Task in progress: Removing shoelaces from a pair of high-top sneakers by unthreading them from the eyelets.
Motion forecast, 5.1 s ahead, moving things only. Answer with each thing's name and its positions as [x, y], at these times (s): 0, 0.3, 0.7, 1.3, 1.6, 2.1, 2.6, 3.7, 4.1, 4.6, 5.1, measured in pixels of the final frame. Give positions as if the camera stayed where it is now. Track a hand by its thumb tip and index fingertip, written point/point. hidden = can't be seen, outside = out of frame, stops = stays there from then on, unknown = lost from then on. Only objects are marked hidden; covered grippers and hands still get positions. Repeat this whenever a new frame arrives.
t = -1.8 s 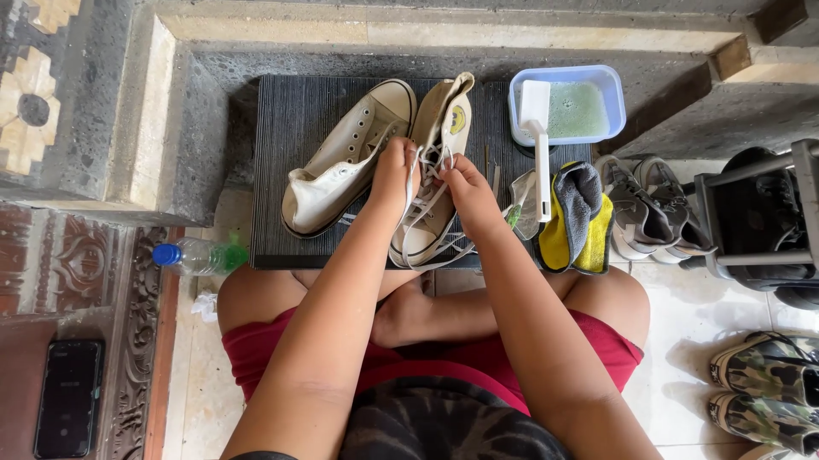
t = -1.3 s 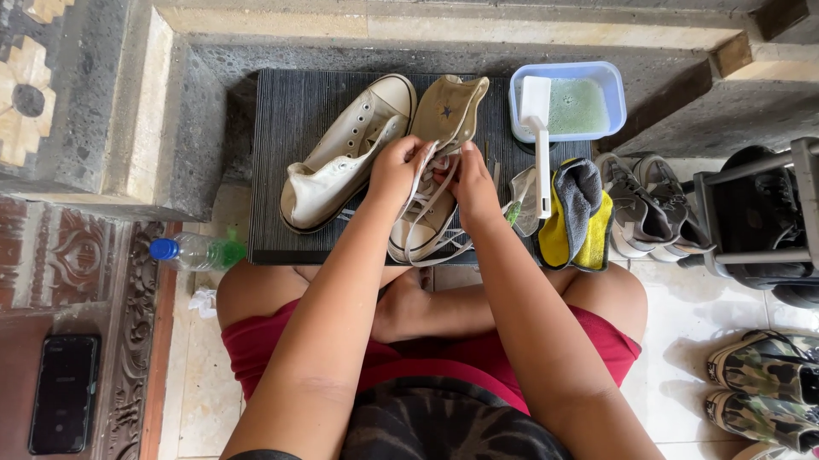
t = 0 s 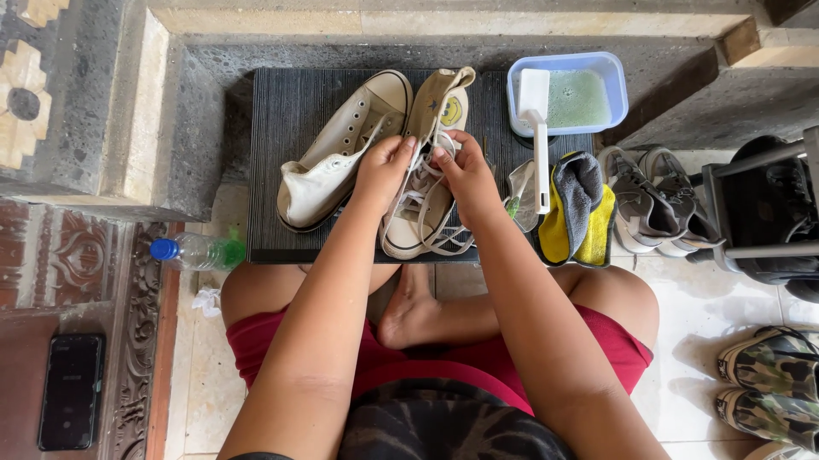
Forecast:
left hand: [417, 142]/[417, 160] [419, 148]/[424, 148] [388, 148]/[396, 151] [416, 146]/[412, 131] [416, 148]/[415, 146] [375, 143]/[385, 142] [373, 143]/[373, 148] [398, 139]/[396, 146] [390, 137]/[381, 158] [427, 159]/[418, 164] [425, 152]/[420, 146]
right hand: [437, 149]/[442, 135] [436, 152]/[437, 153] [441, 168]/[437, 175] [480, 146]/[450, 152] [436, 156]/[438, 153] [457, 168]/[455, 178] [473, 159]/[478, 171] [466, 163]/[470, 174] [455, 160]/[457, 164] [447, 157]/[446, 162] [453, 144]/[450, 154]

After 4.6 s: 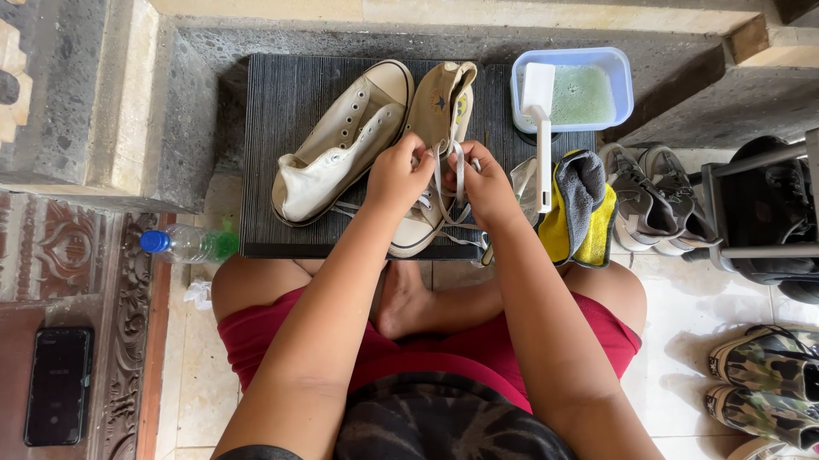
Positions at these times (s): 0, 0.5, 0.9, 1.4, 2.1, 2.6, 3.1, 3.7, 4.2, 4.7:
beige high-top sneaker: [434, 156] [432, 154] [433, 147] [435, 137] stops
white shoelace: [442, 181] [441, 178] [449, 166] [437, 150] [432, 156] [436, 160] [436, 155] [439, 149] [437, 155] [438, 158]
left hand: [430, 155]/[420, 160] [428, 147]/[422, 141] [430, 142]/[432, 149] [384, 128]/[398, 129] [377, 121]/[379, 134] [413, 137]/[410, 136] [410, 144]/[409, 148] [415, 137]/[411, 158] [416, 145]/[412, 147] [421, 146]/[424, 127]
right hand: [450, 154]/[450, 159] [458, 140]/[454, 151] [461, 137]/[457, 147] [466, 144]/[469, 148] [479, 130]/[474, 136] [450, 136]/[447, 128] [481, 141]/[478, 141] [452, 145]/[456, 129] [458, 137]/[451, 127] [453, 152]/[438, 162]

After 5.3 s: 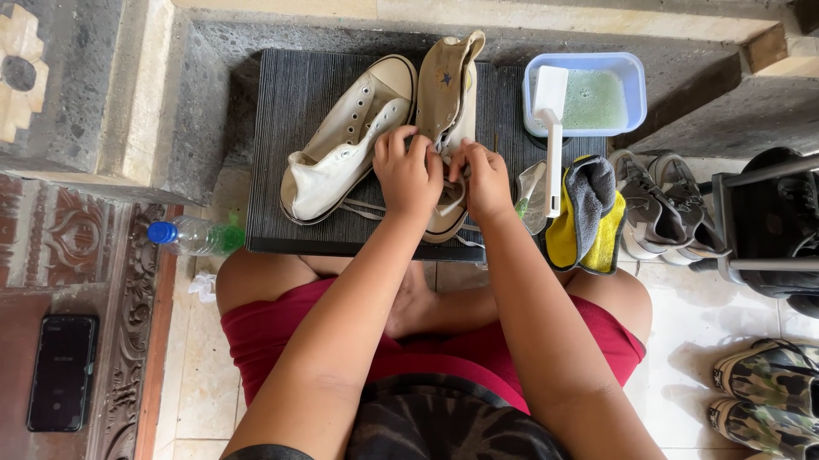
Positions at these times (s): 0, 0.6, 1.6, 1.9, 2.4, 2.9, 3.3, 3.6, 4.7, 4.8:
left hand: [426, 147]/[428, 152] [415, 150]/[425, 142] [432, 149]/[431, 156] [431, 138]/[429, 150] [429, 151]/[428, 164] [430, 142]/[429, 138] [405, 136]/[419, 134] [408, 137]/[411, 139] [412, 133]/[427, 138] [405, 130]/[420, 138]
right hand: [467, 145]/[452, 181] [458, 143]/[457, 139] [458, 140]/[455, 140] [451, 153]/[450, 152] [465, 135]/[456, 145] [465, 132]/[453, 145] [474, 152]/[477, 162] [474, 144]/[472, 155] [465, 158]/[464, 164] [476, 154]/[472, 159]

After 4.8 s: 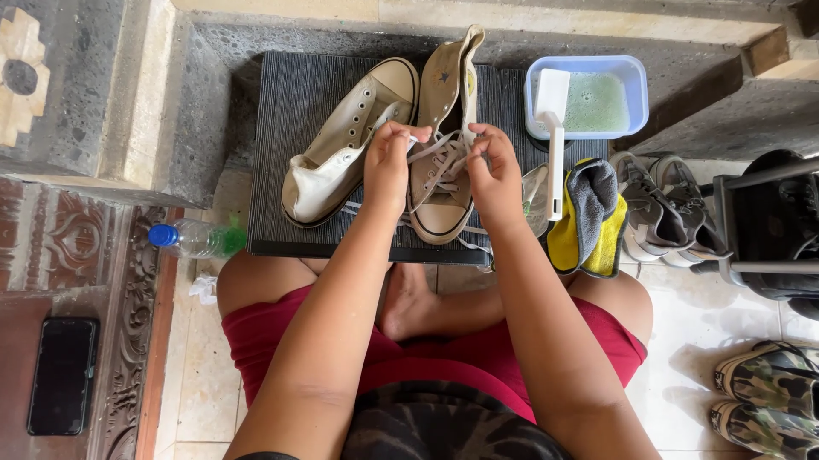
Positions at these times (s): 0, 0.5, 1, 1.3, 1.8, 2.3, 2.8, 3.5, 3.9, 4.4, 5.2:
left hand: [406, 134]/[421, 142] [403, 128]/[407, 141] [422, 145]/[407, 132] [423, 147]/[422, 147] [420, 150]/[424, 151] [382, 149]/[383, 155] [379, 141]/[378, 153] [416, 152]/[415, 152] [386, 156]/[380, 166] [381, 145]/[377, 152] [418, 164]/[416, 157]
right hand: [477, 158]/[473, 163] [484, 150]/[483, 163] [464, 145]/[464, 136] [463, 150]/[460, 152] [470, 163]/[470, 166] [469, 168]/[472, 170] [491, 156]/[485, 165] [476, 151]/[472, 156] [483, 169]/[480, 177] [480, 170]/[479, 184] [473, 152]/[466, 149]

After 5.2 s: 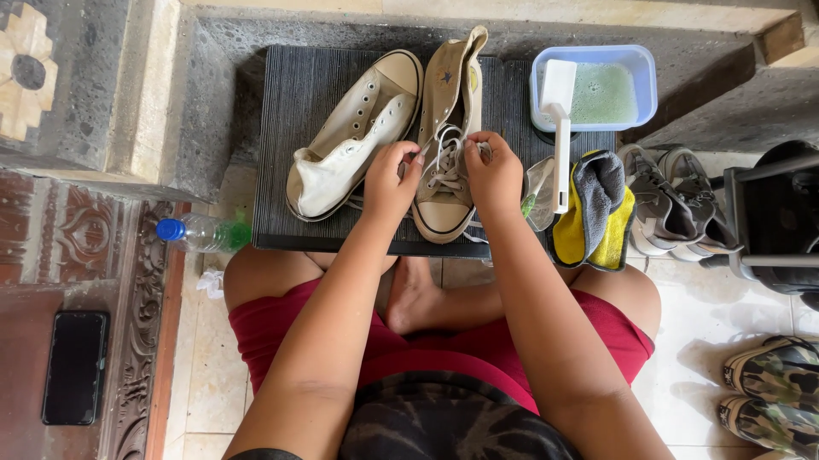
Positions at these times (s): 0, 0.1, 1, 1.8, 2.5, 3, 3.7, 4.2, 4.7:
white shoelace: [443, 160] [444, 160] [442, 171] [446, 170] [446, 166] [449, 168] [468, 161] [455, 176] [456, 178]
left hand: [420, 157]/[418, 150] [416, 159]/[417, 155] [425, 161]/[411, 176] [426, 155]/[412, 167] [421, 153]/[422, 172] [410, 147]/[415, 168] [516, 205]/[497, 172] [412, 148]/[419, 142] [446, 149]/[439, 152]
right hand: [476, 144]/[469, 142] [477, 147]/[469, 147] [460, 189]/[451, 200] [455, 177]/[469, 169] [431, 219]/[461, 204] [483, 202]/[492, 204] [365, 198]/[384, 200] [484, 153]/[477, 153] [458, 150]/[462, 155]

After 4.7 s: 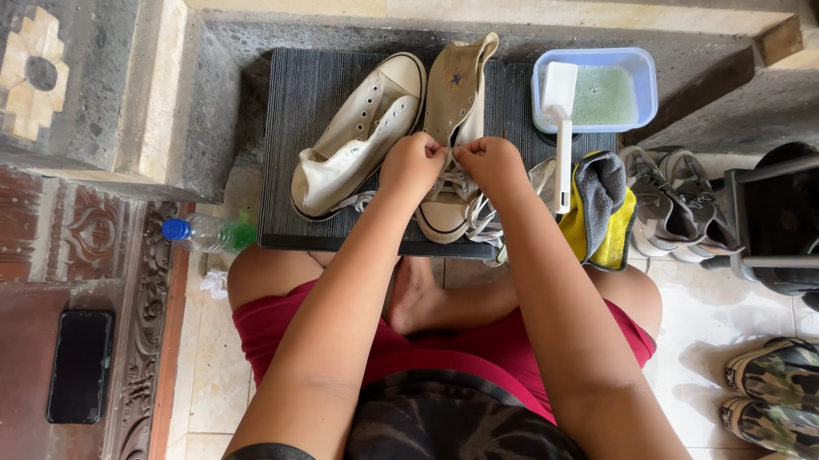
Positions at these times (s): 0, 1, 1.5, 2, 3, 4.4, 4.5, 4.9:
left hand: [447, 153]/[439, 156] [439, 154]/[438, 163] [439, 152]/[437, 159] [435, 160]/[428, 163] [424, 168]/[427, 163] [445, 148]/[439, 144] [443, 149]/[436, 146] [438, 157]/[428, 156]
right hand: [459, 154]/[462, 159] [460, 153]/[458, 160] [464, 142]/[462, 160] [458, 170]/[463, 174] [470, 185]/[463, 191] [470, 165]/[470, 165] [470, 164]/[472, 166] [501, 148]/[496, 151]

